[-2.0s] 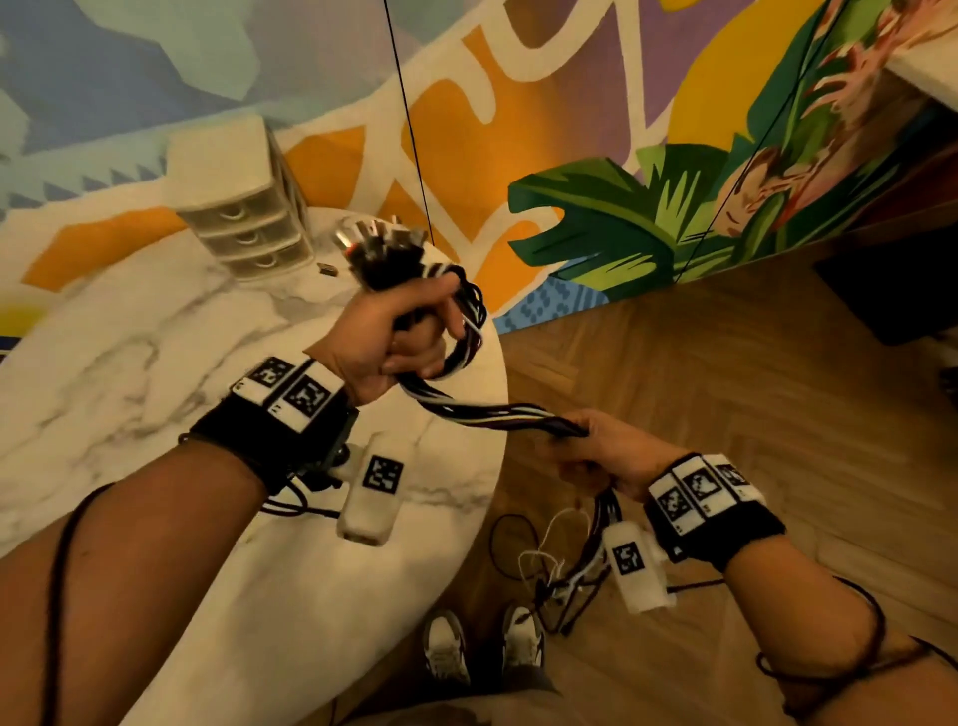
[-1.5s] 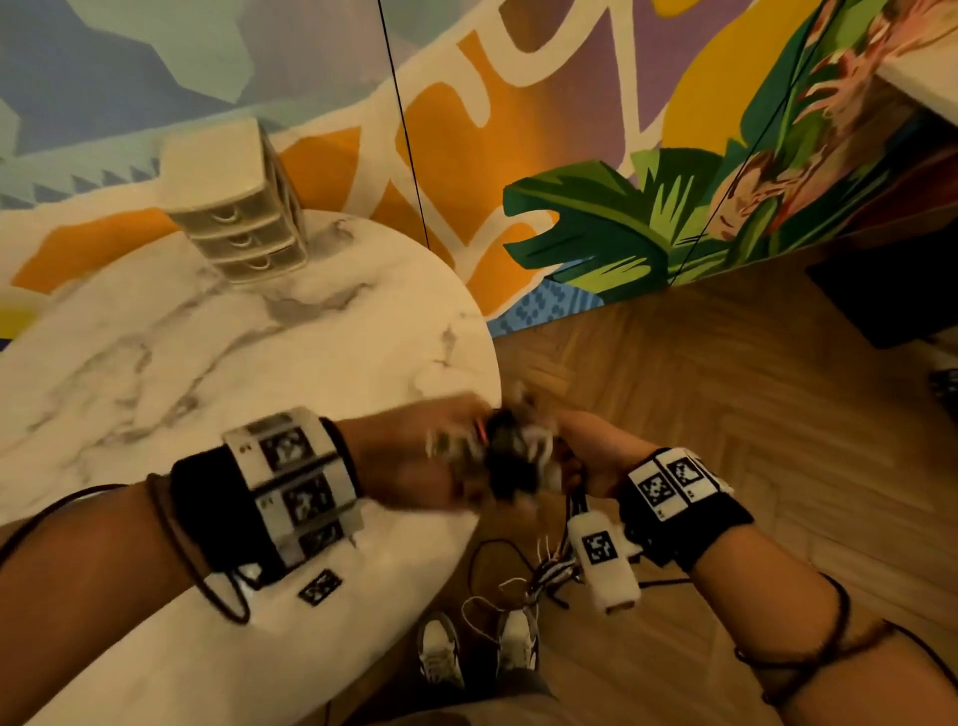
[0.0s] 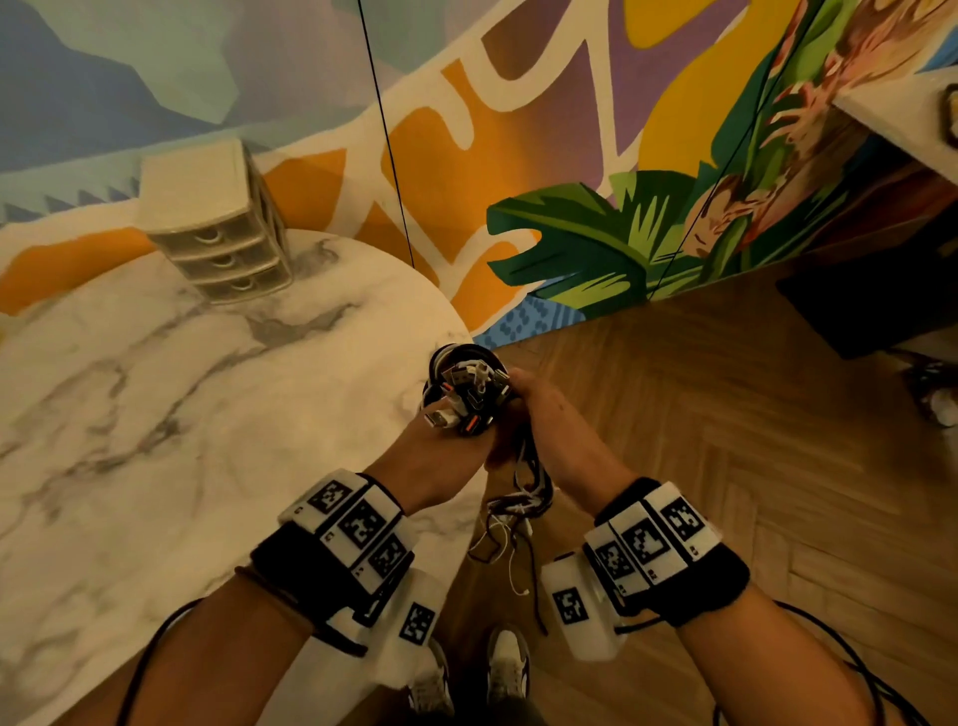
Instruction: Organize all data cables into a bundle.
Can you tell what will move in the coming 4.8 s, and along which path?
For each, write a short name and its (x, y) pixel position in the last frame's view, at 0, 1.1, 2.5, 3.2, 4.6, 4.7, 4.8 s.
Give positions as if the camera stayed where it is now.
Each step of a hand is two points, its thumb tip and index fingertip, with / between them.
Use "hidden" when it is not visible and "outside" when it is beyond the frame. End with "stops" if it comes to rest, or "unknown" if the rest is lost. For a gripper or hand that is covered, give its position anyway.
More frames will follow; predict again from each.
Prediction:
bundle of black and white data cables: (473, 392) (454, 393) (486, 424) (489, 419) (469, 409) (464, 402) (452, 390)
left hand: (497, 411)/(515, 427) (459, 373)/(447, 401) (494, 419)/(501, 432) (497, 397)/(510, 429) (476, 437)/(468, 436) (465, 424)/(461, 418) (457, 405)/(453, 402)
right hand: (520, 368)/(472, 410) (465, 403)/(443, 483) (498, 346)/(478, 365) (488, 325)/(482, 363) (533, 421)/(551, 430) (522, 402)/(539, 425) (515, 392)/(527, 426)

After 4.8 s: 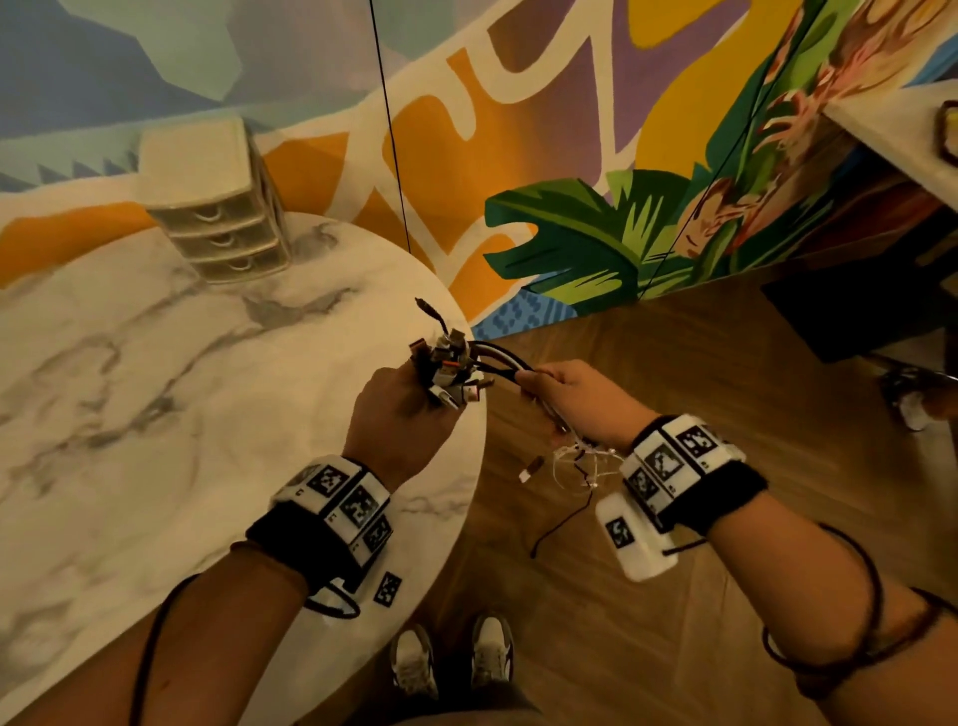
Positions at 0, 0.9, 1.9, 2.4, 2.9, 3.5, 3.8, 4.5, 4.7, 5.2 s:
bundle of black and white data cables: (455, 370) (433, 379) (430, 343) (434, 331) (405, 335) (393, 354) (435, 333) (440, 354) (437, 354) (430, 312)
left hand: (461, 384)/(455, 382) (455, 351)/(468, 344) (439, 332)/(462, 352) (436, 342)/(454, 334) (409, 330)/(424, 341) (396, 320)/(407, 324) (443, 311)/(457, 314) (450, 334)/(462, 342) (441, 345)/(453, 346) (431, 293)/(432, 325)
right hand: (515, 374)/(526, 408) (454, 404)/(451, 395) (425, 375)/(490, 291) (426, 367)/(468, 310) (393, 425)/(462, 305) (556, 435)/(559, 442) (454, 383)/(477, 309) (475, 356)/(451, 361) (497, 349)/(478, 369) (511, 388)/(515, 408)

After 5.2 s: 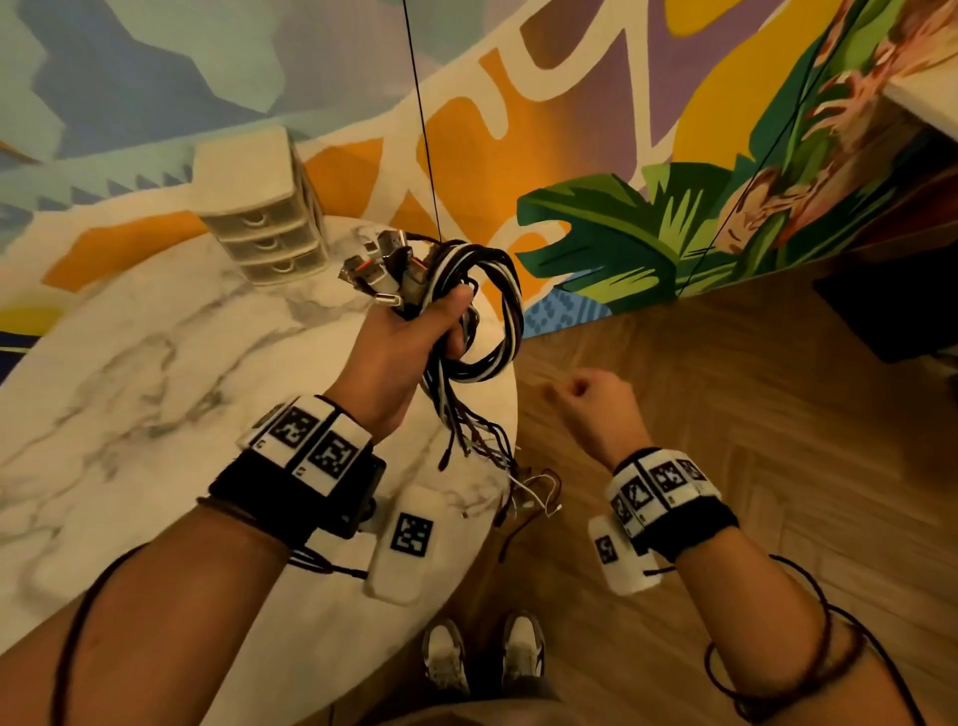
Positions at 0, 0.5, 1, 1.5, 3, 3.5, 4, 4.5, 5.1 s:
bundle of black and white data cables: (461, 307) (462, 342) (439, 326) (430, 316) (405, 290) (481, 378) (456, 350) (450, 373) (446, 330)
left hand: (462, 289)/(463, 320) (419, 289)/(409, 307) (431, 244)/(415, 278) (418, 254)/(410, 300) (355, 212)/(360, 250) (501, 418)/(489, 416) (430, 414)/(435, 383) (429, 426)/(419, 412) (437, 356)/(419, 361)
right hand: (541, 384)/(546, 405) (585, 360)/(598, 386) (540, 399)/(571, 331) (453, 389)/(470, 415) (499, 370)/(530, 409) (507, 356)/(537, 395) (475, 311)/(515, 353) (480, 304)/(514, 350) (471, 289)/(483, 354)

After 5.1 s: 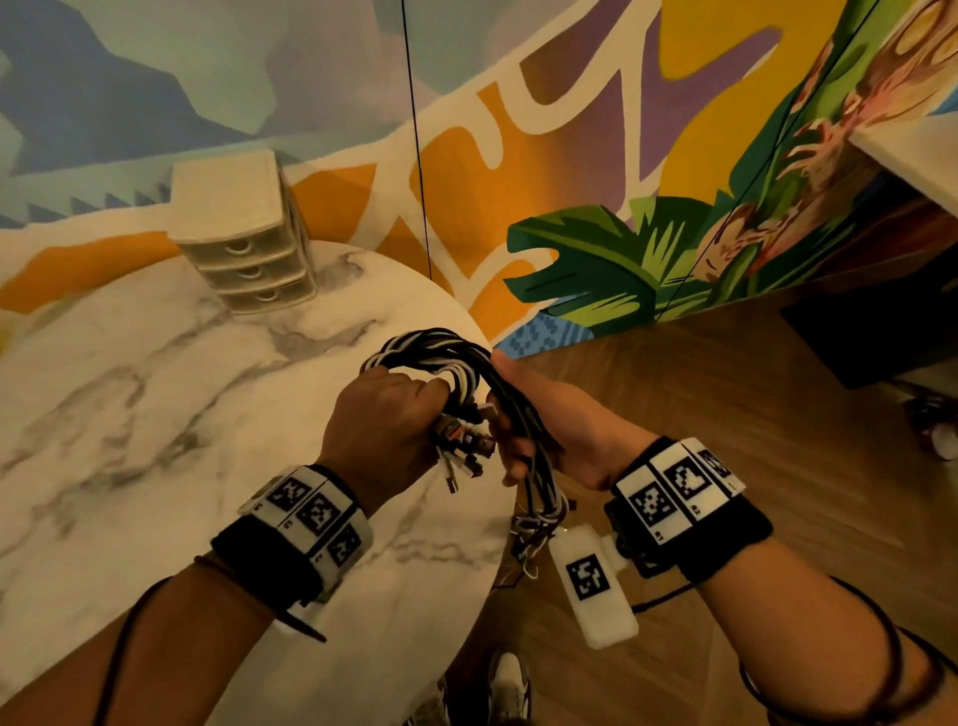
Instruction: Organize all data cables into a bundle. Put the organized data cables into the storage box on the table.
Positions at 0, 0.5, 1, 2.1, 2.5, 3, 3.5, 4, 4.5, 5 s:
bundle of black and white data cables: (464, 392) (474, 383) (495, 395) (505, 402) (496, 408) (493, 327) (475, 354) (451, 355) (449, 336) (431, 351)
left hand: (453, 419)/(432, 422) (508, 389)/(514, 400) (508, 337)/(532, 354) (529, 428)/(511, 445) (511, 437)/(501, 435) (512, 329)/(519, 341) (496, 316)/(513, 320) (473, 330)/(490, 335) (458, 324)/(463, 327) (442, 336)/(472, 346)
right hand: (492, 350)/(506, 421) (499, 336)/(507, 406) (505, 342)/(467, 447) (533, 440)/(541, 440) (559, 406)/(583, 426) (521, 324)/(501, 340) (497, 372)/(496, 318) (477, 392)/(518, 333) (463, 379)/(508, 304) (463, 388)/(463, 367)

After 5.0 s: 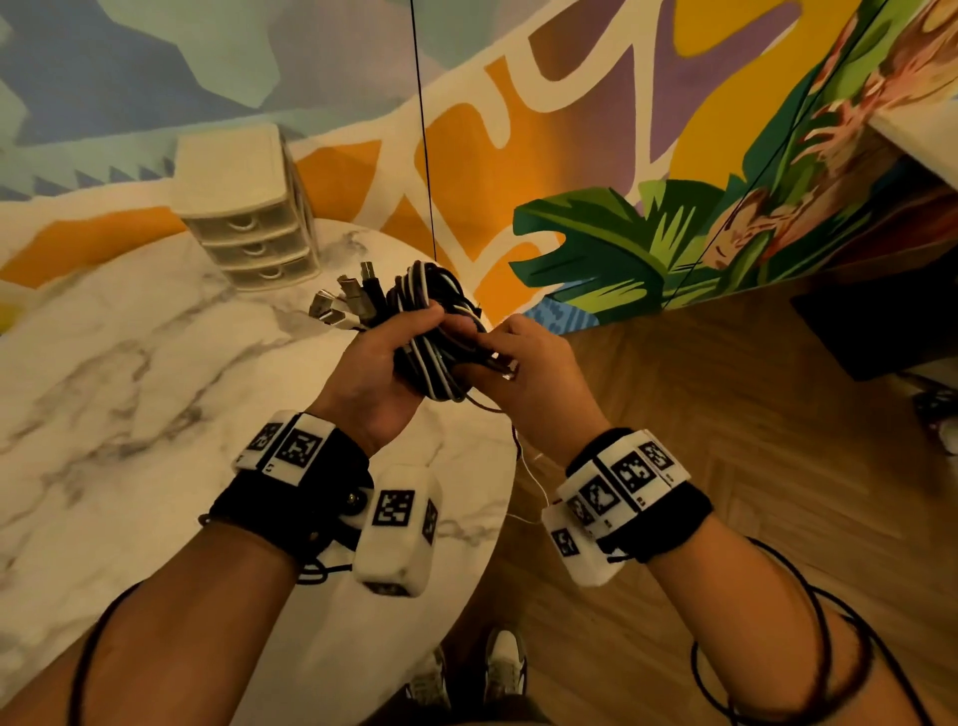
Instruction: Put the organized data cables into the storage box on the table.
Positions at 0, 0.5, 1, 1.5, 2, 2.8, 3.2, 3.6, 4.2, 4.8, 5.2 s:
bundle of black and white data cables: (430, 326) (437, 333) (446, 326) (419, 334) (440, 326) (432, 342) (464, 413) (458, 383) (412, 336) (459, 390) (485, 410)
left hand: (441, 311)/(470, 321) (447, 310)/(485, 314) (463, 338)/(467, 338) (438, 324)/(447, 331) (449, 321)/(457, 324) (442, 347)/(412, 363) (476, 465)/(486, 451) (489, 411)/(483, 401) (450, 309)/(458, 347) (485, 429)/(486, 439) (501, 461)/(489, 451)
right hand: (461, 364)/(462, 344) (479, 331)/(476, 322) (470, 371)/(471, 327) (449, 381)/(454, 339) (465, 388)/(467, 297) (485, 428)/(503, 440) (494, 388)/(524, 401) (479, 341)/(467, 350) (438, 379)/(428, 432) (511, 419)/(535, 425) (533, 360)/(556, 397)

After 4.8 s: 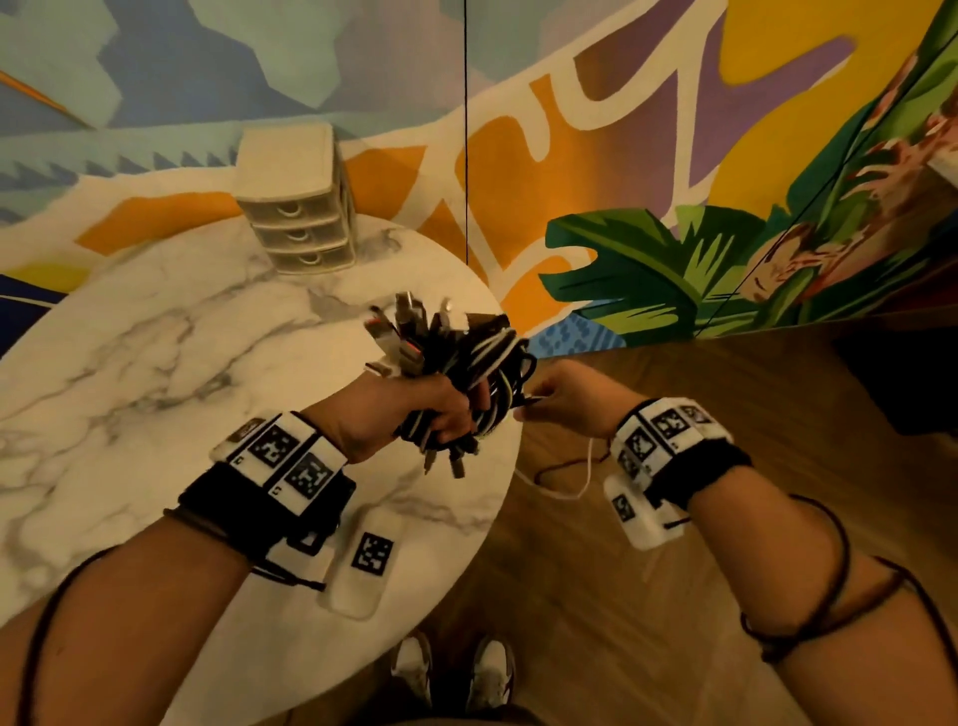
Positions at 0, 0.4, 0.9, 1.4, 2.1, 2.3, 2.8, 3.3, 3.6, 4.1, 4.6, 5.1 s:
bundle of black and white data cables: (461, 371) (482, 392) (459, 369) (469, 417) (390, 383) (389, 401) (367, 349) (367, 299) (386, 361) (406, 390) (387, 336) (403, 327)
left hand: (474, 400)/(477, 414) (491, 439)/(482, 432) (495, 327)/(504, 357) (493, 466)/(497, 460) (414, 408)/(409, 403) (413, 439)/(402, 427) (393, 362)/(396, 367) (374, 289)/(411, 292) (365, 360)/(407, 386) (411, 426)/(409, 419) (425, 329)/(431, 356) (407, 325)/(409, 323)
right hand: (511, 409)/(534, 419) (534, 350)/(551, 388) (491, 347)/(495, 395) (577, 289)/(588, 318) (523, 327)/(569, 368) (547, 300)/(568, 349) (566, 396)/(568, 407) (384, 465)/(403, 489) (446, 428)/(460, 423) (457, 333)/(476, 362) (426, 303)/(418, 362) (409, 418)/(428, 460)

